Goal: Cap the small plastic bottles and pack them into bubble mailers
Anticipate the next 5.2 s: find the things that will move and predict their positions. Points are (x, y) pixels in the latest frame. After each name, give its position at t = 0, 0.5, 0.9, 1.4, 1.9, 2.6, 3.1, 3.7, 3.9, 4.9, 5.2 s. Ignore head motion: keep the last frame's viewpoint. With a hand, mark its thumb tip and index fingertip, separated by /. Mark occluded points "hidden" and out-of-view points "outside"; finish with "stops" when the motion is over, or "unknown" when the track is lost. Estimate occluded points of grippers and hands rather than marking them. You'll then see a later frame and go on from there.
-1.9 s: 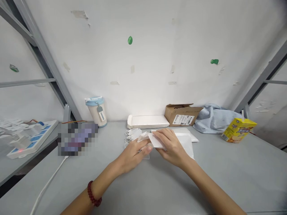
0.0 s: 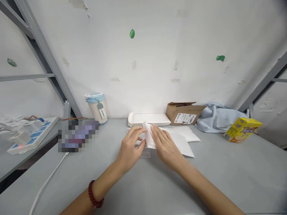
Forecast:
white bubble mailer: (170, 142) (173, 143) (176, 144) (176, 137) (175, 131) (181, 138) (180, 137) (182, 136) (180, 136) (183, 131) (183, 131)
white bubble mailer: (149, 118) (149, 118) (149, 118) (149, 118) (149, 118) (149, 118) (149, 118) (149, 118) (149, 118) (154, 120) (160, 120)
left hand: (143, 139)/(149, 132) (144, 140)/(152, 140) (144, 140)/(153, 138) (151, 141)/(151, 149) (156, 130)/(156, 136) (162, 131)/(161, 130) (159, 136)/(159, 134) (156, 129)/(154, 129) (147, 122)/(146, 118) (139, 115)/(140, 118) (140, 119)/(142, 122)
right hand: (160, 141)/(151, 127) (157, 143)/(147, 134) (159, 144)/(151, 139) (162, 135)/(162, 129) (167, 134)/(158, 122) (177, 132)/(163, 126) (172, 136)/(162, 132) (170, 138)/(165, 131) (169, 138)/(166, 131) (172, 134)/(167, 127) (163, 133)/(167, 124)

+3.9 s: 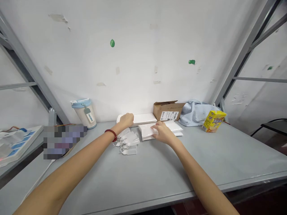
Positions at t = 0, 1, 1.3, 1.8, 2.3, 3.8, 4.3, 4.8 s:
white bubble mailer: (160, 131) (159, 124) stops
white bubble mailer: (138, 118) (138, 119) (141, 118) (141, 124) (151, 134) (160, 136) (158, 135) (157, 136)
left hand: (134, 122)/(133, 118) (125, 116)/(127, 119) (124, 119)/(126, 122) (128, 133)/(128, 135) (129, 137)/(131, 137) (127, 138)/(126, 138) (126, 132)/(129, 129) (126, 132)/(129, 133)
right hand: (154, 135)/(151, 128) (158, 130)/(153, 125) (148, 131)/(151, 122) (151, 129)/(148, 132) (142, 142)/(136, 125) (146, 131)/(145, 122) (143, 134)/(141, 125) (142, 136)/(140, 127)

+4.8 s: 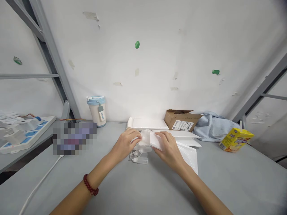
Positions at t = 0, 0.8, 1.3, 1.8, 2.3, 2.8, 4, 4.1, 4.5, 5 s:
small clear plastic bottle: hidden hidden (142, 143) (141, 143) (142, 142) (136, 135) (143, 143) (145, 144) hidden hidden
left hand: (140, 138)/(143, 140) (143, 140)/(150, 140) (140, 146)/(139, 150) (140, 149)/(138, 154) (138, 134)/(134, 141) (131, 126)/(129, 132) (146, 141)/(147, 141) (146, 141)/(147, 142) (146, 146)/(151, 150) (136, 138)/(137, 139)
right hand: (155, 145)/(155, 134) (154, 146)/(153, 135) (162, 138)/(164, 129) unknown

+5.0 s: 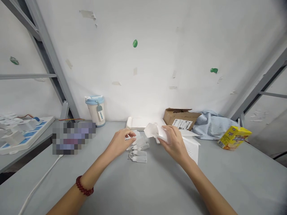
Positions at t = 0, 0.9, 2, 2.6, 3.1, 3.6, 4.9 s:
white bubble mailer: (175, 143) (175, 143) (176, 144) (176, 145) (174, 149) (172, 150) (171, 150)
small clear plastic bottle: hidden (133, 134) (134, 131) (138, 130) (142, 137) (143, 141) hidden
left hand: (135, 137)/(136, 138) (126, 138)/(126, 139) (128, 128)/(129, 131) (129, 127)/(131, 129) (136, 133)/(137, 136) (141, 138)/(144, 139) (140, 145)/(148, 150)
right hand: (160, 138)/(162, 128) (160, 138)/(161, 128) (160, 137)/(161, 128) (159, 139)/(160, 129) (156, 144)/(153, 134) (154, 146)/(150, 135) (156, 147)/(151, 135)

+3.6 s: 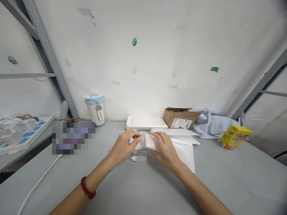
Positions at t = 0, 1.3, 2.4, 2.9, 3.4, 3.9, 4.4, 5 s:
white bubble mailer: (172, 150) (171, 149) (166, 145) (164, 146) (168, 147) (172, 148) (184, 157) (184, 158)
left hand: (141, 137)/(143, 139) (140, 145)/(148, 150) (138, 135)/(137, 143) (138, 134)/(135, 142) (140, 136)/(143, 130) (146, 144)/(151, 145) (162, 155)/(157, 168) (165, 158)/(163, 165)
right hand: (154, 146)/(150, 134) (156, 146)/(150, 135) (154, 143)/(153, 133) (158, 144)/(148, 132) (158, 143)/(149, 136) (157, 143)/(155, 140) (158, 140)/(160, 145) (160, 144)/(163, 147)

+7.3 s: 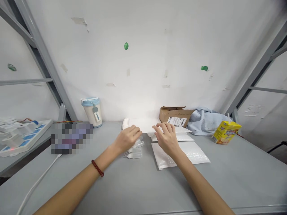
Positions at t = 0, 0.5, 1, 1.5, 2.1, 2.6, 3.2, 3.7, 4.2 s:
white bubble mailer: (150, 125) (147, 126) (148, 127) (154, 138) (159, 142) (171, 142) stops
left hand: (137, 133)/(140, 136) (133, 136)/(137, 137) (123, 126)/(126, 127) (134, 137)/(136, 131) (140, 141)/(137, 146) (121, 131)/(121, 134) (122, 136)/(121, 140) (126, 141)/(125, 142) (125, 132)/(125, 133)
right hand: (160, 131)/(154, 128) (157, 133)/(154, 137) (156, 134)/(152, 139) (147, 147)/(142, 132) (146, 151)/(140, 133) (154, 138)/(151, 126) (155, 139)/(151, 128) stops

